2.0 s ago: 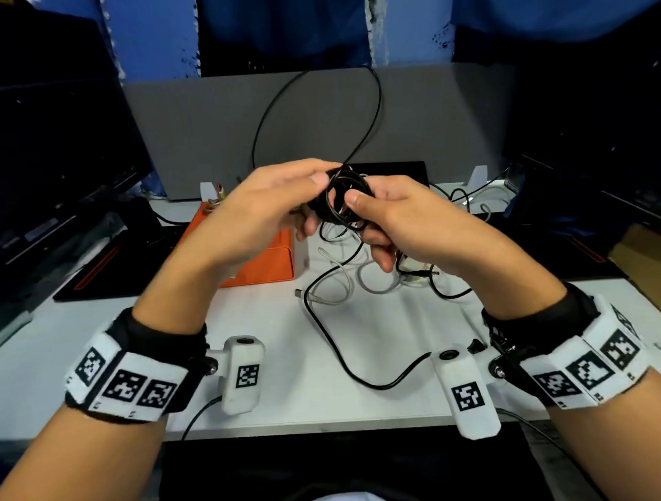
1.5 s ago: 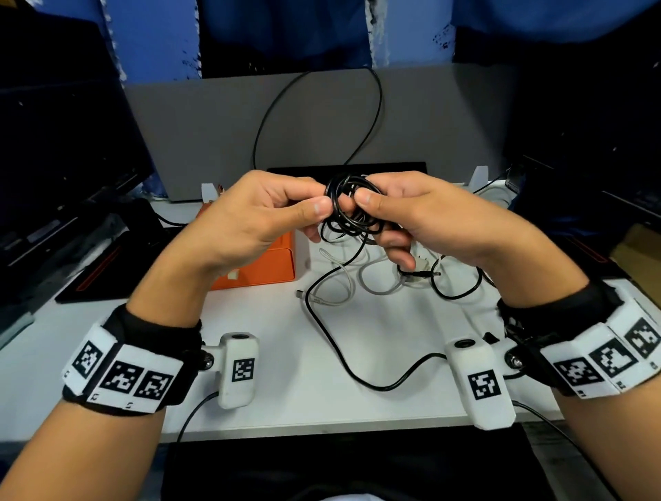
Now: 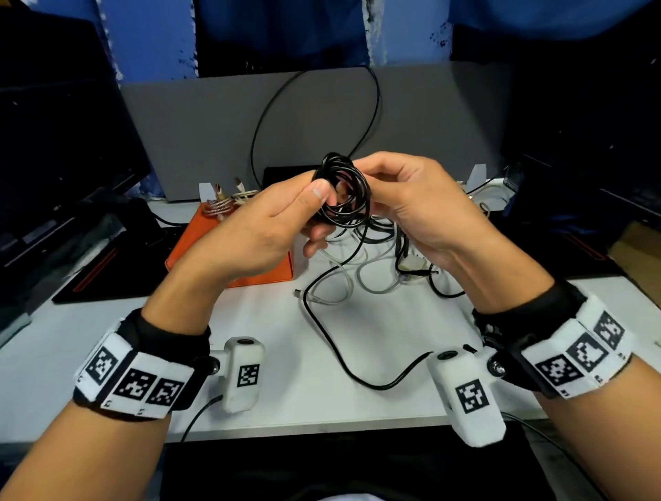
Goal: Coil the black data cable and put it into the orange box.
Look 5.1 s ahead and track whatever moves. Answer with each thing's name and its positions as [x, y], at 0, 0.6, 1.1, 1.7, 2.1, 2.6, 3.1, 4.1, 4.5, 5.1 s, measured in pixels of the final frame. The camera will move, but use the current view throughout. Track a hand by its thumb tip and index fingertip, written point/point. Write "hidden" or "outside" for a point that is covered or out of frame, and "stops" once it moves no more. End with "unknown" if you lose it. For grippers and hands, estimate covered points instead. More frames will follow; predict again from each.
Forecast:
black data cable: [342, 191] [344, 201] [337, 193] [341, 196] [329, 202] [345, 202] [336, 218] [332, 225] [333, 217] [350, 210]
left hand: [330, 183]/[330, 211] [332, 197]/[320, 223] [325, 184]/[309, 214] [333, 190]/[313, 211] [317, 186]/[291, 214] [333, 185]/[295, 227] [360, 238]/[354, 195] [321, 218]/[325, 229] [326, 211]/[316, 229] [328, 223]/[312, 247]
right hand: [347, 180]/[338, 178] [343, 196]/[331, 176] [355, 154]/[337, 191] [344, 203]/[358, 210] [347, 208]/[377, 233] [367, 189]/[390, 216] [360, 218]/[375, 238] [350, 220]/[363, 246] [355, 209]/[366, 234] [363, 199]/[391, 216]

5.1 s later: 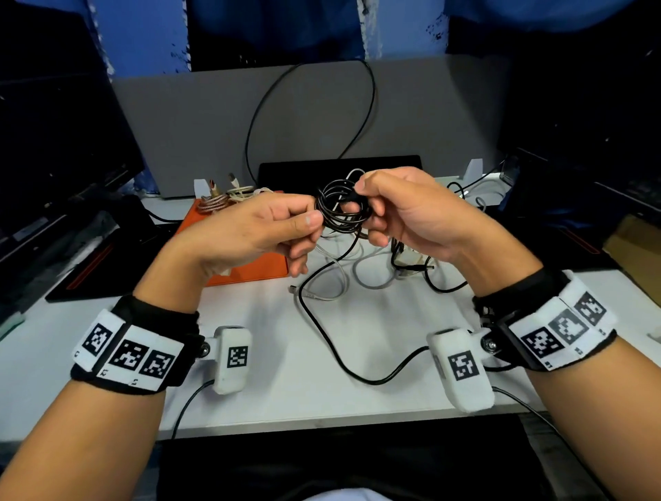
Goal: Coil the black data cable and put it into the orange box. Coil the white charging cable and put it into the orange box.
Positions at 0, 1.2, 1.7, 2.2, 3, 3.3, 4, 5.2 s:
black data cable: [343, 205] [337, 211] [228, 200] [197, 224] [201, 219] stops
white charging cable with plug: [380, 270] [380, 270] [380, 270] [380, 270] [380, 270] [378, 271] [375, 186] [332, 158]
long thick black cable: [356, 376] [356, 376] [356, 376] [356, 376] [356, 376] [356, 376] [376, 308] [353, 325]
left hand: [322, 218]/[306, 242] [332, 211]/[338, 203] [227, 203]/[228, 183] [202, 211]/[195, 199] [319, 240]/[321, 239] [364, 272]/[351, 258] [341, 155]/[346, 153] [307, 178]/[312, 201]
right hand: [358, 193]/[385, 210] [353, 199]/[374, 220] [345, 216]/[351, 239] [338, 240]/[350, 258] [375, 270]/[378, 262] [397, 272]/[392, 256] [418, 197]/[426, 188] [388, 151]/[394, 165]

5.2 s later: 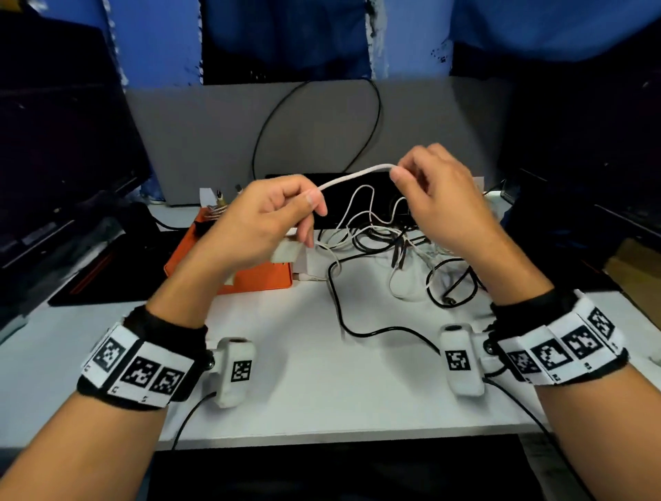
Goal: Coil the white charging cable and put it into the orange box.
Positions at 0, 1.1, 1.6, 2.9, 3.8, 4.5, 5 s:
white charging cable with plug: [346, 180] [254, 119] [269, 187] [341, 240] [283, 215] [328, 221] [334, 225]
left hand: [315, 194]/[320, 216] [167, 85]/[172, 117] [231, 140]/[250, 156] [338, 210]/[353, 237] [283, 158]/[303, 156] [317, 185]/[322, 202] [324, 190]/[335, 212]
right hand: [395, 169]/[400, 183] [412, 150]/[420, 176] [392, 222]/[381, 149] [359, 187]/[362, 221] [329, 264]/[334, 269] [355, 174]/[323, 186] [348, 174]/[322, 198]

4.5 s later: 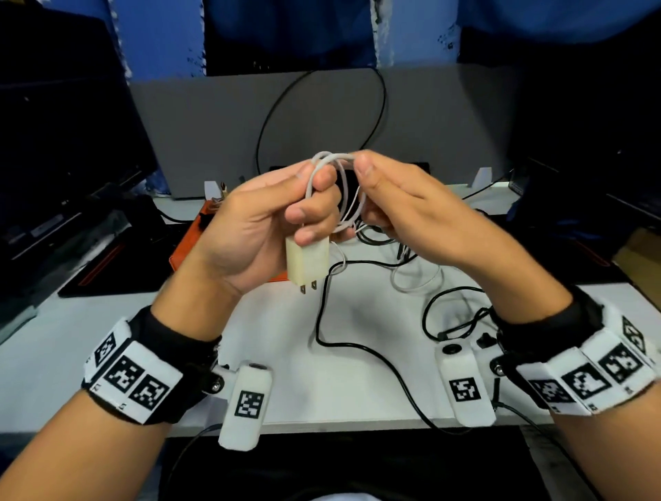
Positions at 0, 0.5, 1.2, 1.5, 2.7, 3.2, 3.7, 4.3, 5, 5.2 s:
white charging cable with plug: [326, 207] [331, 211] [291, 186] [331, 213] [301, 166] [309, 208] [324, 209] [322, 203] [345, 213] [344, 215]
left hand: [318, 174]/[323, 191] [325, 178]/[337, 200] [280, 130]/[325, 116] [345, 193]/[349, 235] [324, 171]/[342, 175] [315, 187]/[318, 210] [312, 174]/[326, 189] [318, 182]/[326, 203] [327, 183]/[351, 207] [326, 171]/[337, 207]
right hand: [357, 162]/[325, 176] [350, 162]/[324, 187] [334, 226]/[343, 241] [347, 193]/[363, 198] [331, 240]/[335, 248] [371, 178]/[388, 208] [367, 206]/[358, 226] [385, 177]/[397, 196] [348, 169]/[364, 192] [350, 163]/[355, 189]

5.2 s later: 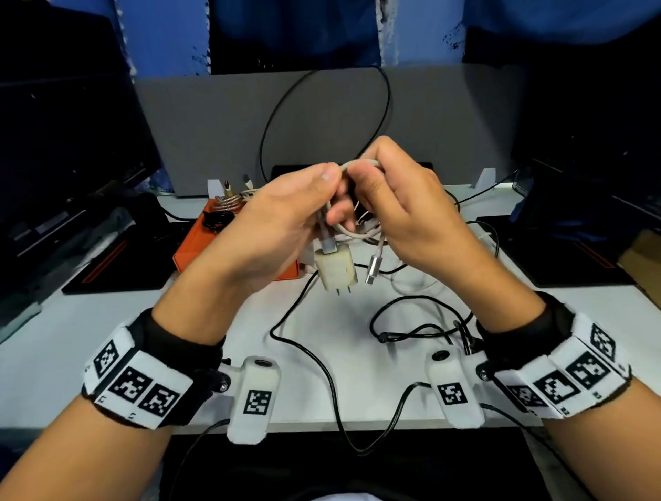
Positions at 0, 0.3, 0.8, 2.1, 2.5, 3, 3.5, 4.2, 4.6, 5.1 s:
white charging cable with plug: [349, 214] [345, 185] [347, 186] [343, 184] [324, 201] [347, 200] [339, 203] [335, 191] [337, 185] [330, 184]
left hand: [332, 170]/[342, 205] [313, 160]/[324, 187] [321, 163]/[344, 195] [350, 186]/[316, 181] [338, 200]/[317, 149] [346, 183]/[351, 196] [324, 183]/[321, 202] [331, 177]/[338, 188] [333, 175]/[326, 188] [317, 174]/[329, 186]
right hand: [356, 162]/[360, 188] [376, 143]/[347, 182] [379, 155]/[368, 183] [373, 158]/[371, 186] [349, 178]/[333, 201] [368, 168]/[362, 199] [365, 202]/[356, 216] [359, 177]/[344, 187] [354, 194]/[344, 196] [364, 186]/[345, 197]

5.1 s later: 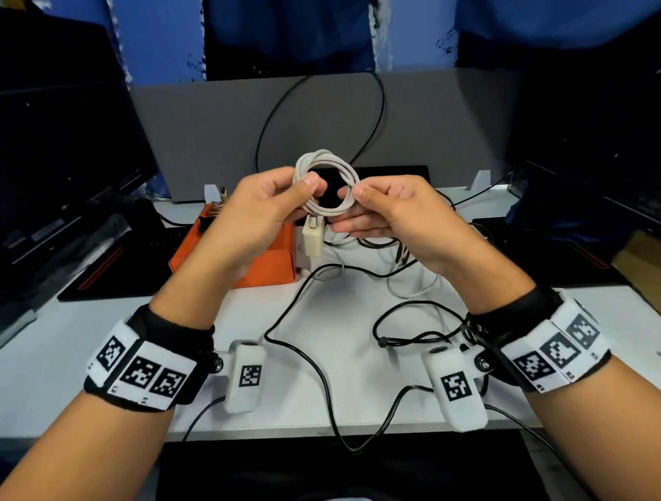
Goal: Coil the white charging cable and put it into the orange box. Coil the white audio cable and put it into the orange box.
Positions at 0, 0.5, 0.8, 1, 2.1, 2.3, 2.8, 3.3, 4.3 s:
white charging cable with plug: [324, 189] [315, 190] [311, 203] [264, 182] [258, 222] [258, 222] [258, 222] [258, 222] hidden
thin white audio cable: [369, 198] [369, 198] [369, 198] [369, 198] [369, 198] [369, 198] [369, 198] [369, 198] [421, 161]
long thick black cable: [377, 340] [377, 340] [377, 340] [377, 340] [377, 340] [398, 341] [387, 316] [407, 311] [407, 302]
left hand: [311, 179]/[323, 191] [293, 168]/[304, 177] [292, 178]/[300, 203] [247, 165]/[255, 186] [406, 314]/[375, 324] [423, 375]/[405, 345] [322, 272]/[330, 269] [418, 343]/[413, 313] [376, 165]/[374, 181]
right hand: [358, 190]/[339, 202] [343, 191]/[326, 205] [341, 191]/[325, 215] [348, 198]/[339, 221] [360, 248]/[368, 266] [361, 246]/[370, 266] [389, 229]/[406, 250] [422, 259]/[431, 274] [436, 124]/[415, 106]

